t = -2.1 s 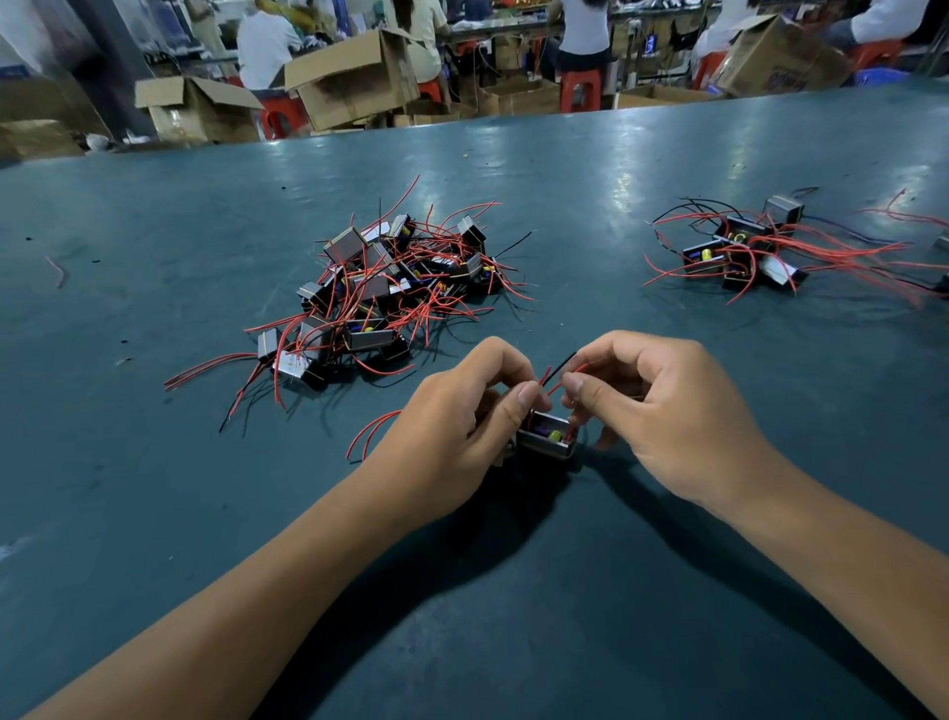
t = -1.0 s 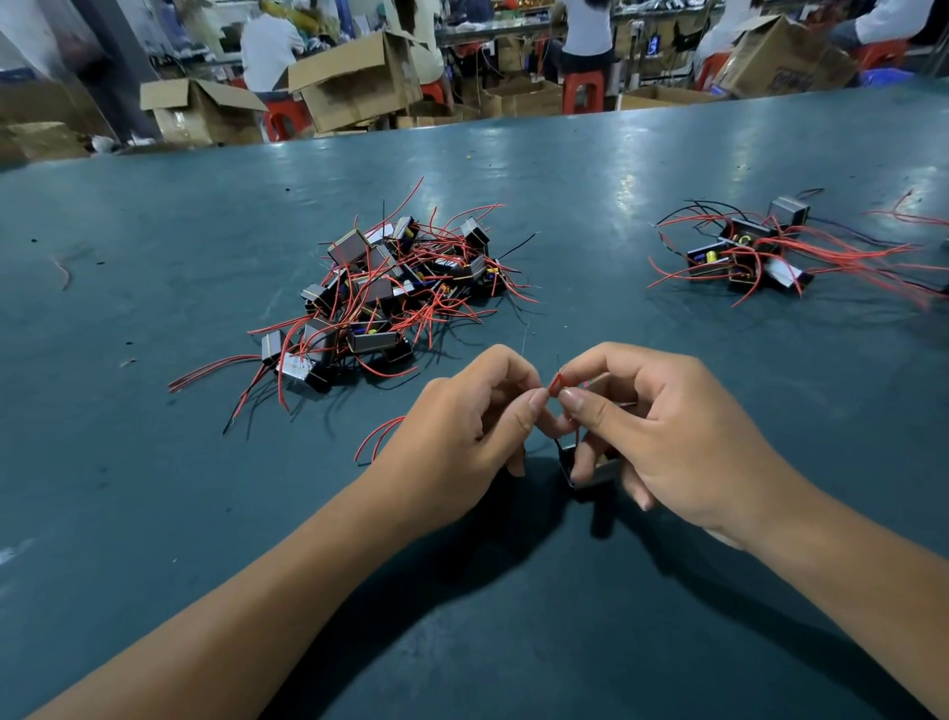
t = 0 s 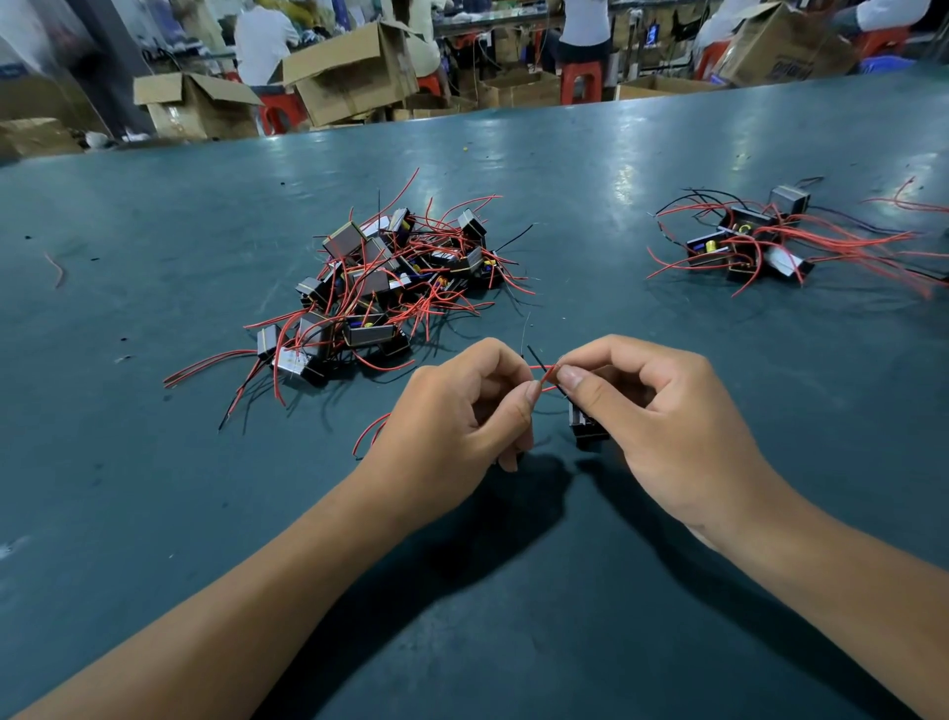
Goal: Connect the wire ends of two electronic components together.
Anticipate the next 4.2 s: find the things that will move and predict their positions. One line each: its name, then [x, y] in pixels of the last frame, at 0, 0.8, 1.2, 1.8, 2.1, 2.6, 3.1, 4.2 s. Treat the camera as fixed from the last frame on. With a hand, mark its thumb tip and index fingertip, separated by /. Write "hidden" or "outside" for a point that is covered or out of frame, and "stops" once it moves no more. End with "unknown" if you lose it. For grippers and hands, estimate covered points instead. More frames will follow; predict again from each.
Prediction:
small black box module with red and black wires: [586, 425] [585, 422] [581, 415] [568, 366] [566, 363] [563, 364] [561, 368] [552, 372]
left hand: [532, 386]/[526, 398] [537, 388]/[531, 400] [538, 365]/[541, 342] [542, 371]/[525, 396] [540, 372]/[523, 401] [512, 380]/[531, 373] [526, 372]/[529, 367] [533, 376]/[517, 382]
right hand: [563, 369]/[554, 381] [552, 375]/[555, 382] [550, 377]/[558, 389] [541, 398]/[538, 400] [541, 396]/[541, 401] [549, 390]/[549, 392] [543, 402]/[543, 405] [542, 406]/[535, 408]

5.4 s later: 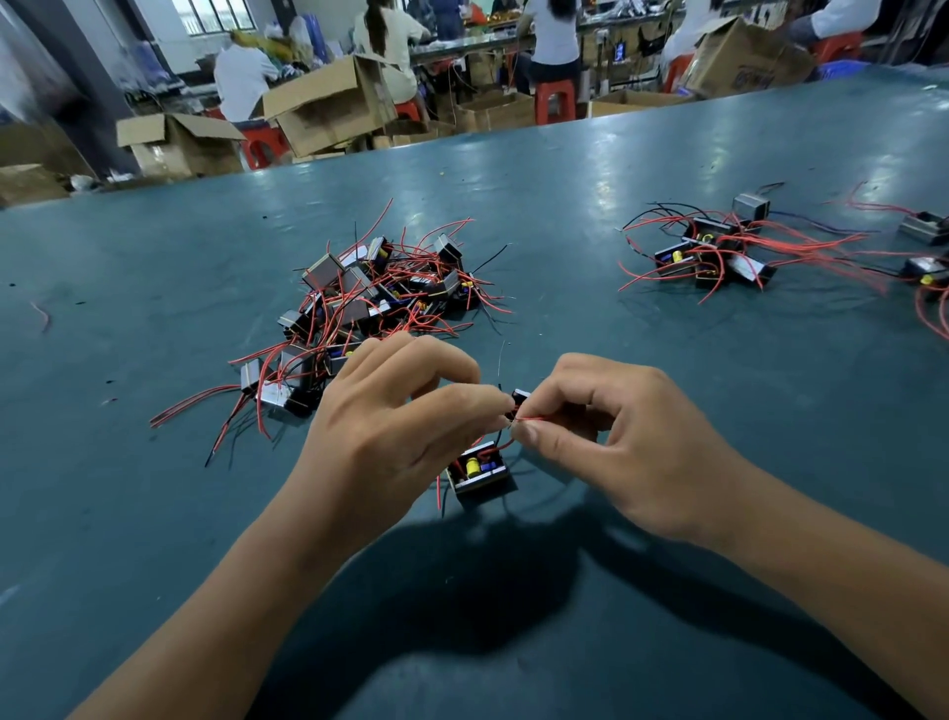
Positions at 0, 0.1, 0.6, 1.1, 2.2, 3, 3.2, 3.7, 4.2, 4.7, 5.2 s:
small black box module with red and black wires: [522, 401] [522, 402] [514, 410] [515, 407] [523, 405] [548, 444] [553, 443] [566, 453] [561, 475] [572, 473] [564, 471]
small black box module with red and black wires: [477, 471] [478, 472] [480, 477] [478, 476] [477, 471] [486, 479] [481, 479] [471, 496] [470, 497] [480, 505] [481, 504]
left hand: [490, 397]/[499, 392] [485, 396]/[496, 397] [494, 411]/[496, 406] [504, 415]/[490, 415] [505, 409]/[491, 436] [527, 423]/[517, 424] [509, 413]/[501, 428] [462, 396]/[471, 383] [506, 431]/[505, 414] [512, 430]/[505, 419] [508, 410]/[505, 424]
right hand: [518, 430]/[521, 435] [518, 431]/[521, 438] [516, 443]/[514, 445] [511, 444]/[512, 449] [513, 431]/[517, 440] [528, 400]/[533, 417] [533, 397]/[538, 417] [560, 385]/[543, 387] [529, 455]/[531, 433] [543, 418]/[548, 426] [532, 408]/[533, 420]

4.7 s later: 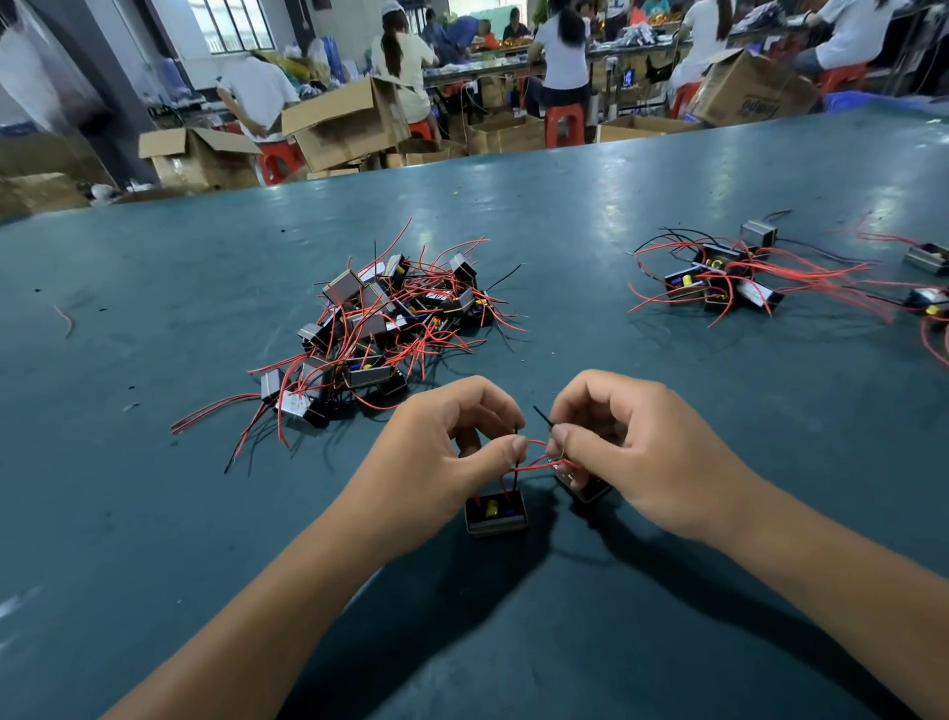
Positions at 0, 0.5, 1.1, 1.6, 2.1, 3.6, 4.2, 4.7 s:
left hand: [527, 440]/[520, 430] [523, 422]/[521, 434] [532, 428]/[520, 428] [522, 430]/[531, 431] [530, 436]/[541, 425] [528, 430]/[527, 402] [524, 415]/[530, 411] [520, 422]/[517, 430]
right hand: [556, 430]/[562, 437] [546, 420]/[547, 431] [536, 418]/[537, 429] [537, 414]/[541, 430] [540, 415]/[544, 431] [548, 400]/[546, 413] [539, 417]/[540, 428] [535, 425]/[539, 437]

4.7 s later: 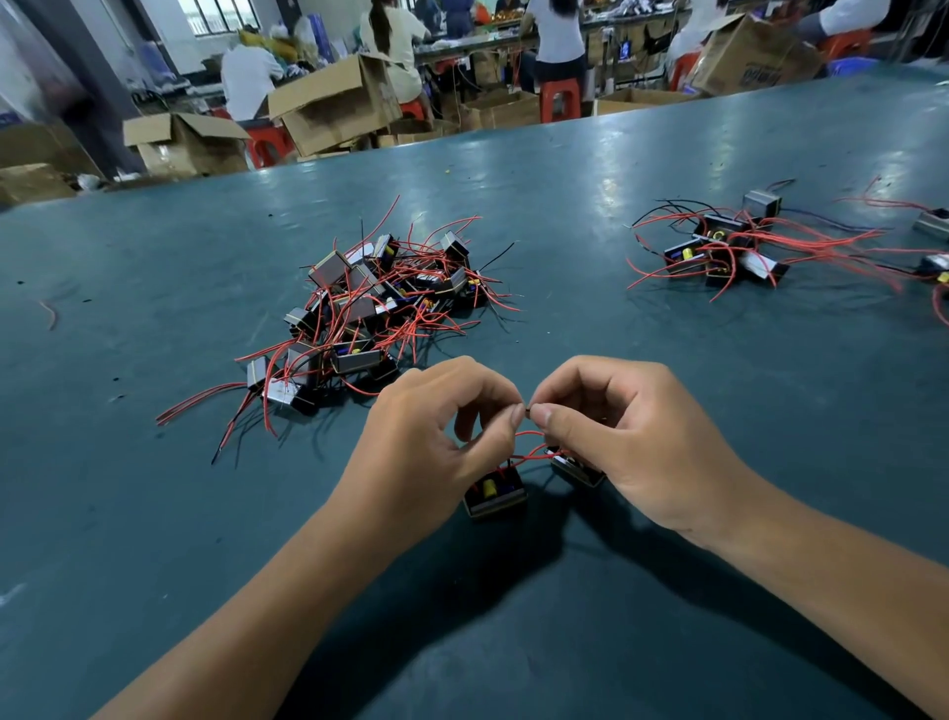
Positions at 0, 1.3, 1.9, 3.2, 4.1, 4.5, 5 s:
left hand: [515, 407]/[512, 416] [531, 401]/[524, 399] [525, 408]/[536, 397] [514, 408]/[529, 397] [520, 407]/[537, 388] [519, 405]/[537, 385] [521, 399]/[538, 366]
right hand: [531, 411]/[535, 423] [541, 385]/[540, 399] [538, 385]/[540, 399] [533, 390]/[537, 401] [542, 382]/[545, 398] stops

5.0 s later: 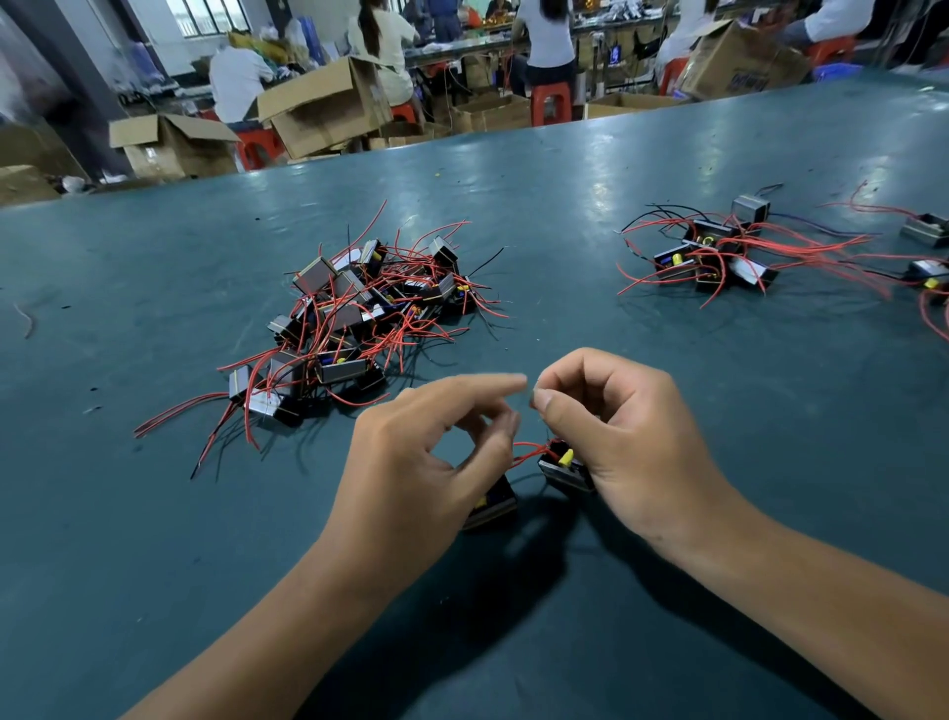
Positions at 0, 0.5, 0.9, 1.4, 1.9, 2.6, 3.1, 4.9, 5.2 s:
small black box module with red and black wires: [566, 468] [568, 468] [566, 475] [561, 479] [565, 481] [568, 491] [567, 498] stops
small black box module with red and black wires: [492, 503] [487, 501] [485, 501] [487, 504] [489, 509] [488, 506] [487, 506] [489, 525] [489, 529]
left hand: [507, 411]/[525, 377] [516, 408]/[511, 393] [518, 409]/[524, 403] [521, 410]/[524, 405] [519, 412]/[522, 409] [512, 407]/[519, 407] [514, 411]/[518, 416] [539, 442]/[543, 448] [542, 447]/[542, 453]
right hand: [534, 396]/[536, 412] [539, 388]/[526, 398] [532, 397]/[530, 405] [529, 400]/[531, 412] [533, 411]/[529, 411] [524, 402]/[537, 408] [523, 410]/[535, 405] [577, 419]/[549, 408] [544, 411]/[536, 409]

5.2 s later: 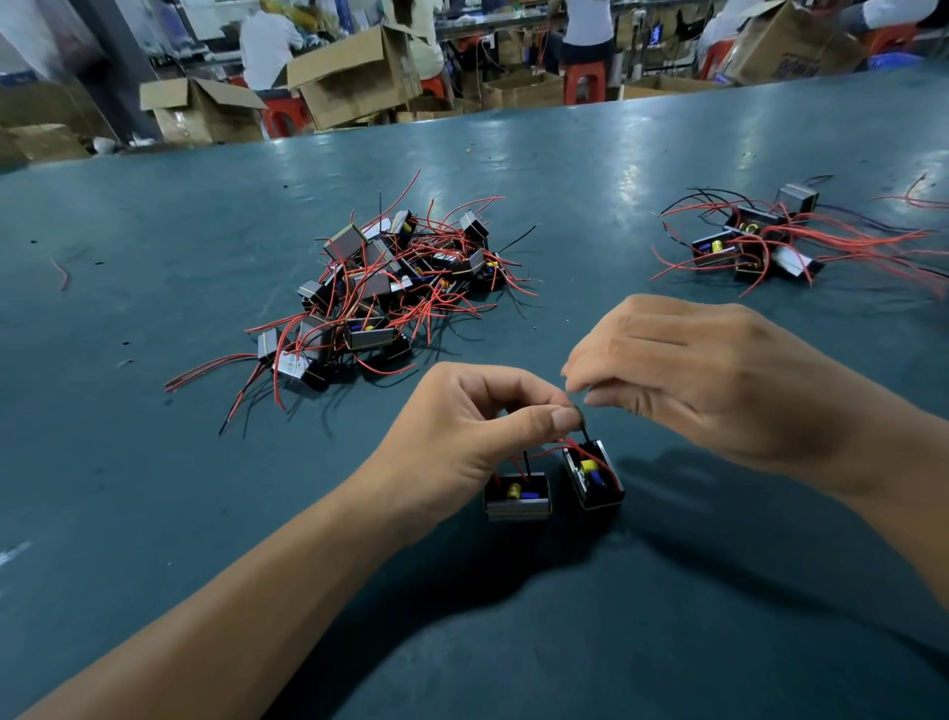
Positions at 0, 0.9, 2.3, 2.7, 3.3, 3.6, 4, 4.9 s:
small black box module with red and black wires: [592, 475] [593, 475] hidden hidden hidden [594, 506] stops
small black box module with red and black wires: [517, 497] [519, 500] hidden hidden hidden [522, 517] [522, 519] [516, 501]

